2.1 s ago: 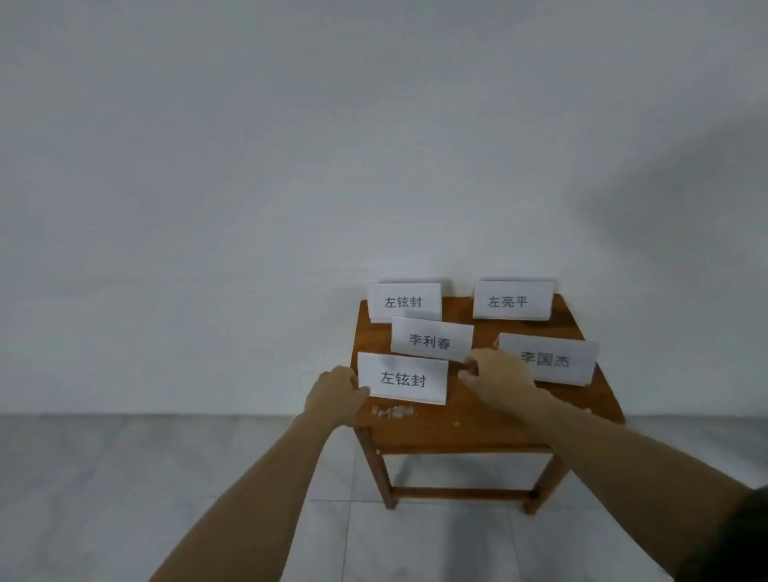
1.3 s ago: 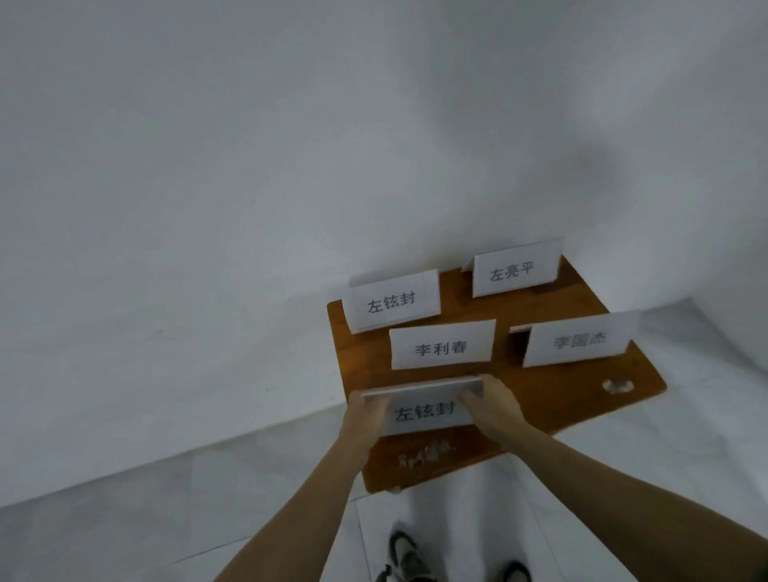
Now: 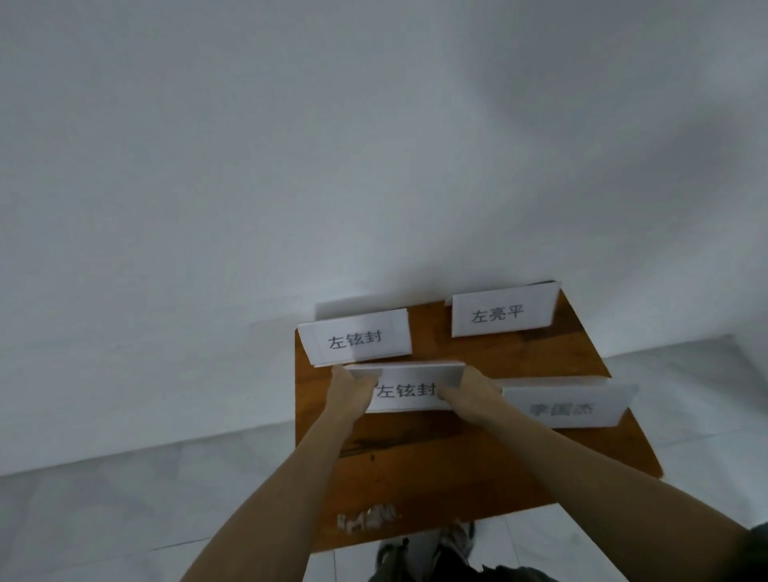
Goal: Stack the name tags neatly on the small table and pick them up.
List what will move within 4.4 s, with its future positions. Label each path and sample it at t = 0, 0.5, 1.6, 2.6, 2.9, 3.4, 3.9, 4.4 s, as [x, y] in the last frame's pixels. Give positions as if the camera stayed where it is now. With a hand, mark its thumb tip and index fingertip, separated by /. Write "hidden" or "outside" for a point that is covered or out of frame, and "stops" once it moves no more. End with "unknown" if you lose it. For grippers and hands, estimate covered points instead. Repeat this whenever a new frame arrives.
white name tag 左铉封: [406, 388] [390, 385] [390, 385] hidden hidden hidden hidden hidden
white name tag 李国杰: [564, 406] [564, 406] [503, 335] [407, 380] stops
white name tag 左铉封: [355, 337] [355, 337] [355, 337] [355, 337] [355, 337] [358, 336] [379, 308] [398, 335]
left hand: [374, 382]/[350, 372] [460, 377]/[464, 370] [458, 307]/[429, 316] [369, 364]/[357, 360] [326, 331]/[330, 344] [308, 317]/[317, 332] [327, 285]/[325, 300] [352, 302]/[325, 298]
right hand: [437, 386]/[456, 376] [587, 352]/[595, 343] [565, 300]/[564, 324] [449, 377]/[456, 366] [471, 329]/[474, 316] [406, 318]/[406, 327] [424, 283]/[426, 295] [451, 307]/[468, 294]

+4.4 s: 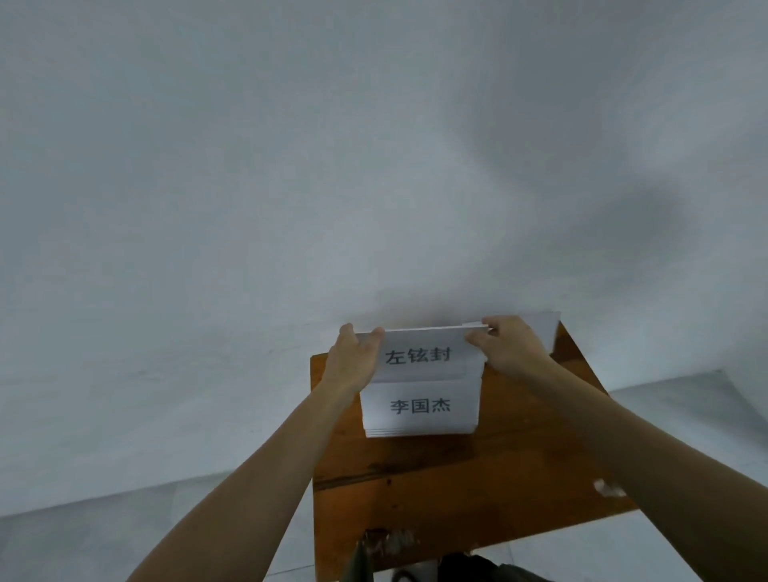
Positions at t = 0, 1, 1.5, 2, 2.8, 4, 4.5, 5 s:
white name tag 左铉封: [419, 354] [421, 394] [423, 378] [423, 378] [423, 378] hidden hidden hidden
white name tag 左亮平: [534, 328] [534, 328] [534, 328] [511, 330] [488, 301] [419, 388] [418, 386] [391, 382]
left hand: [378, 323]/[350, 322] [383, 375]/[356, 363] [446, 324]/[441, 319] [475, 312]/[482, 314] [430, 276]/[429, 284] [364, 348]/[365, 372] [363, 362]/[378, 376] [326, 372]/[355, 381]
right hand: [466, 328]/[480, 318] [461, 377]/[472, 377] [543, 359]/[541, 361] [542, 308]/[546, 314] [546, 263]/[542, 287] [458, 350]/[473, 348] [475, 357]/[455, 383] [439, 336]/[424, 362]

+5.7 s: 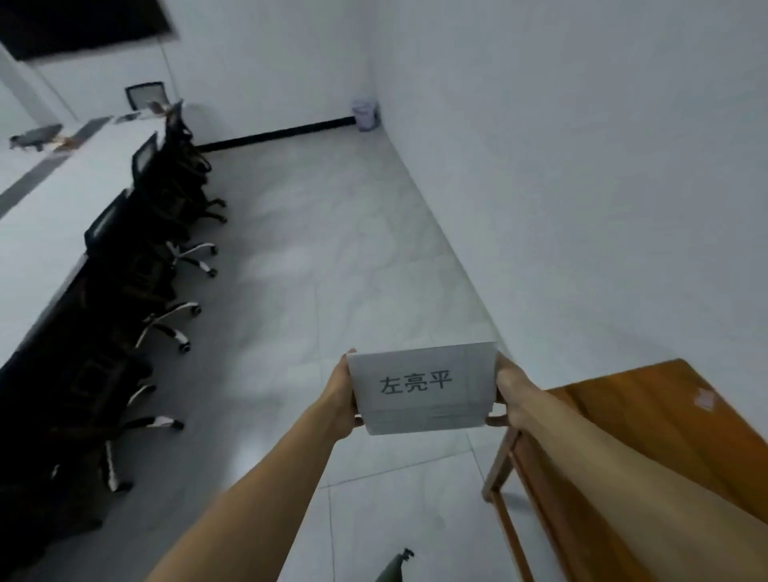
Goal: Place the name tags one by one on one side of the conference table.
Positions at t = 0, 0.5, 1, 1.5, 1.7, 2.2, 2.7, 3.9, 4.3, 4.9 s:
white name tag 左亮平: [422, 383] [57, 506] outside outside outside outside outside outside outside outside
left hand: [353, 349]/[378, 374] outside/[19, 517] outside outside outside outside outside outside outside outside
right hand: [481, 351]/[468, 374] [148, 434]/[149, 455] outside outside outside outside outside outside outside outside

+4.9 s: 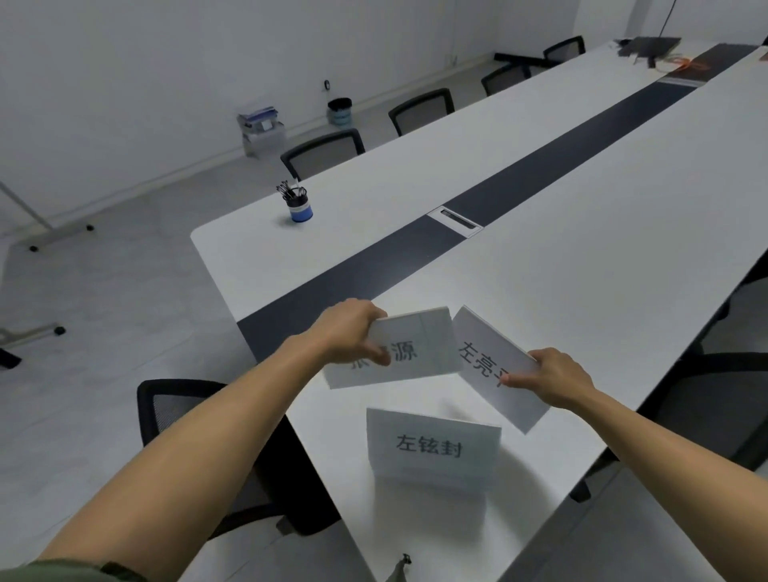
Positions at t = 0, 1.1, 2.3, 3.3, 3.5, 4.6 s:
white name tag 左亮平: [494, 368] [430, 347] [436, 334] [427, 343] [430, 347] [555, 347]
white name tag 张春源: [390, 349] [350, 347] [361, 302] stops
left hand: [386, 362]/[383, 345] [342, 332]/[349, 325] [341, 269]/[349, 268] [406, 310]/[410, 304] [411, 320]/[405, 310] [527, 354]/[523, 346]
right hand: [498, 379]/[516, 376] [443, 355]/[456, 349] [382, 307]/[381, 307] [480, 351]/[495, 361] [473, 358]/[482, 368] [591, 336]/[605, 322]

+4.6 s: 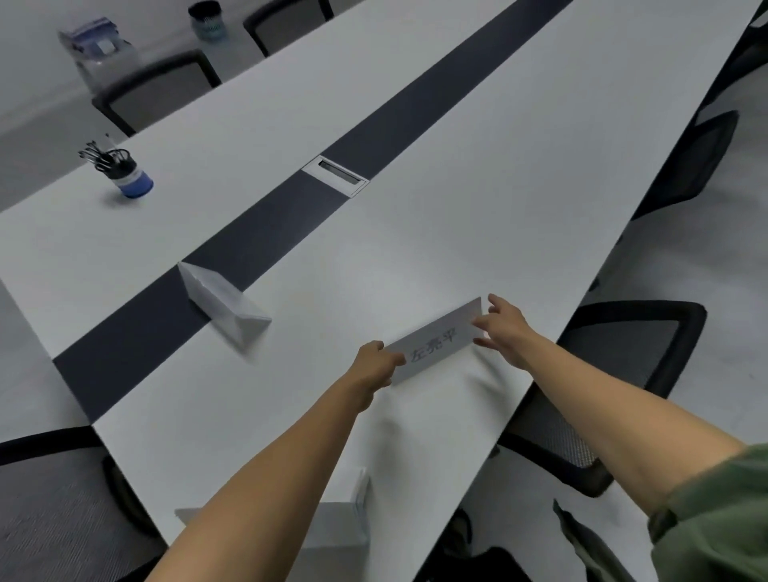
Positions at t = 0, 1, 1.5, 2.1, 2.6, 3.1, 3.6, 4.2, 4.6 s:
white name tag 左铉封: [330, 520] [330, 520] [330, 520] [330, 520] [298, 478] [378, 405] [391, 406] [384, 398] [476, 360]
white name tag 左亮平: [436, 342] [442, 279] [434, 270] stops
white name tag 左亮平: hidden hidden hidden hidden hidden [290, 523] [266, 513] [221, 536] [301, 445]
left hand: [401, 360]/[393, 355] [435, 294]/[431, 293] [402, 285]/[379, 282] [150, 438]/[162, 441] [139, 546]/[142, 532] [234, 530]/[237, 471] [202, 528]/[213, 482] [156, 539]/[164, 507] [235, 449]/[236, 421]
right hand: [474, 321]/[491, 297] [476, 248]/[464, 230] [475, 243]/[476, 230] [309, 423]/[320, 401] [281, 531]/[294, 492] [356, 465]/[375, 438] [368, 462]/[386, 446] [358, 457]/[375, 437] [469, 417]/[488, 408]

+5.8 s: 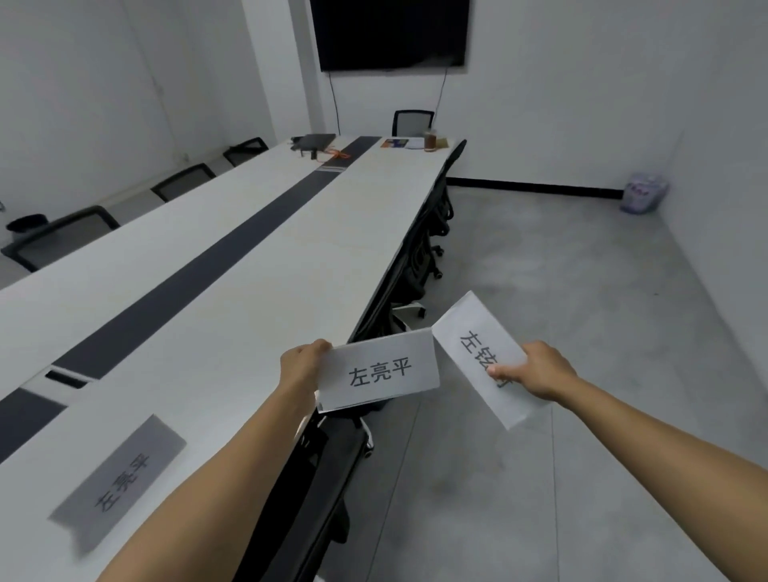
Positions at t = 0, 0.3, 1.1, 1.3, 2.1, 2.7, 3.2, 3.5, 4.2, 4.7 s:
white name tag 左铉封: [490, 359] [486, 290] [421, 214] [399, 201] [348, 212] stops
white name tag 左亮平: [378, 371] [384, 300] [364, 236] [351, 225] [322, 223] [318, 236] [315, 234] [304, 242] [292, 243] [294, 240]
left hand: [328, 345]/[327, 353] [342, 282]/[342, 289] [332, 239]/[333, 243] [322, 230]/[324, 233] [304, 237]/[306, 235] [301, 246]/[300, 251] [300, 247]/[301, 251] [283, 256]/[285, 256] [272, 255]/[273, 253] [283, 232]/[276, 236]
right hand: [487, 371]/[501, 370] [484, 298]/[494, 297] [422, 217]/[426, 216] [400, 203]/[404, 203] [352, 211]/[349, 211] [339, 211]/[330, 207] [322, 226]/[325, 229] [316, 234]/[318, 240] [306, 238]/[300, 243] [323, 217]/[321, 220]

